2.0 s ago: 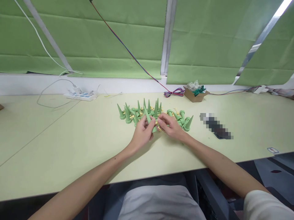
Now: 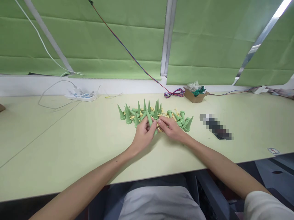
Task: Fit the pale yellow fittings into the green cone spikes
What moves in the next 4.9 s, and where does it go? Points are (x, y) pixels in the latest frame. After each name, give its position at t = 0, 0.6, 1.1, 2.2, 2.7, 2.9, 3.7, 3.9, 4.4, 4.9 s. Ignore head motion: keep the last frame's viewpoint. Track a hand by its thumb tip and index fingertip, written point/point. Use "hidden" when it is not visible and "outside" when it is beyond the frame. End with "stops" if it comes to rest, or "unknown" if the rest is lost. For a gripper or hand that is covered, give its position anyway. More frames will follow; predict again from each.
green cone spike: (151, 122) (151, 122) (151, 122) (155, 126) (155, 126) (156, 126) (159, 120) (157, 116) (153, 118) (152, 118)
left hand: (158, 121)/(155, 125) (158, 120)/(157, 124) (158, 122)/(156, 126) (159, 127)/(154, 131) (160, 127)/(156, 130) (161, 128)/(155, 133) (164, 133)/(162, 134) (164, 138)/(162, 141) (160, 135)/(160, 139) (158, 134)/(157, 138)
right hand: (157, 121)/(163, 128) (158, 121)/(160, 131) (158, 121)/(163, 132) (155, 123)/(165, 131) (157, 116)/(166, 128) (161, 114)/(164, 125) (168, 109)/(168, 115) (166, 110)/(164, 115) (160, 118)/(156, 117) (159, 119)/(157, 119)

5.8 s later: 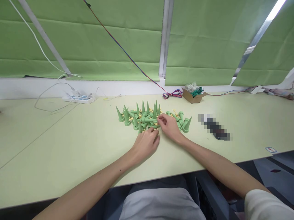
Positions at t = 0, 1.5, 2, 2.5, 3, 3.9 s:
right hand: (158, 119)/(157, 121) (150, 141)/(147, 142) (142, 147)/(144, 149) (153, 139)/(153, 142) (177, 109)/(174, 109) (183, 103)/(182, 107)

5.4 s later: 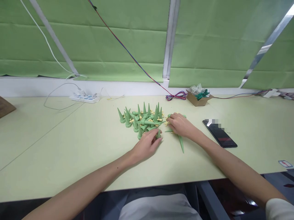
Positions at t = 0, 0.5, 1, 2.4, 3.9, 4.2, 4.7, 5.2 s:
green cone spike: (159, 134) (159, 135) (159, 136) (154, 128) (154, 130) (154, 130) (153, 130) (157, 133)
left hand: (161, 138)/(161, 138) (161, 137)/(161, 135) (160, 136)/(162, 132) (153, 128)/(152, 128) (155, 131)/(155, 132) (155, 129)/(154, 131) (154, 129)/(154, 131) (154, 130)/(158, 133)
right hand: (169, 124)/(169, 124) (169, 123)/(166, 124) (170, 123)/(166, 124) (162, 128)/(158, 129) (160, 129)/(166, 138) (159, 130)/(161, 135) (158, 134)/(160, 136) (160, 129)/(167, 138)

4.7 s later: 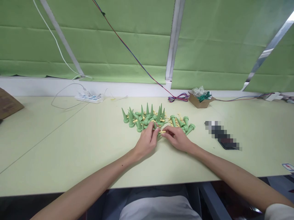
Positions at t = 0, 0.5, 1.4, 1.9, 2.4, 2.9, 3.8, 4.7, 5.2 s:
green cone spike: (157, 130) (161, 133) (164, 131) (165, 135) (166, 128) (162, 130) (165, 129) (165, 129) (161, 129)
pale yellow fitting: (162, 132) (163, 132) (169, 130) (168, 130) (171, 129) (167, 130) (169, 128) (169, 129) (167, 131)
left hand: (158, 129)/(158, 131) (158, 129)/(162, 132) (162, 129)/(160, 141) (164, 133)/(158, 138) (163, 132)/(162, 131) (164, 129)/(161, 139) (161, 126)/(160, 139) (162, 129)/(161, 134) (166, 133)/(162, 140)
right hand: (162, 133)/(163, 136) (164, 129)/(170, 137) (169, 126)/(170, 132) (169, 126)/(172, 134) (170, 125)/(175, 134) (167, 127)/(168, 133) (168, 124)/(171, 133) (169, 125)/(173, 136) (166, 128)/(172, 138)

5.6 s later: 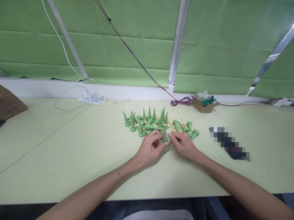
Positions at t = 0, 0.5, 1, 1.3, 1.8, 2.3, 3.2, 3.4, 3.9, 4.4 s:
left hand: (169, 142)/(165, 146) (166, 137)/(163, 136) (169, 138)/(163, 145) (170, 143)/(165, 143) (163, 131)/(162, 140) (167, 135)/(163, 142) (165, 131)/(165, 149) (167, 133)/(164, 147) (169, 138)/(162, 146) (170, 144)/(161, 145)
right hand: (168, 134)/(178, 143) (171, 132)/(174, 140) (171, 133)/(173, 141) (172, 133)/(178, 146) (168, 135)/(170, 142) (169, 135)/(173, 144) (171, 132)/(173, 140) (170, 134)/(171, 141) (172, 134)/(175, 143) (172, 132)/(180, 146)

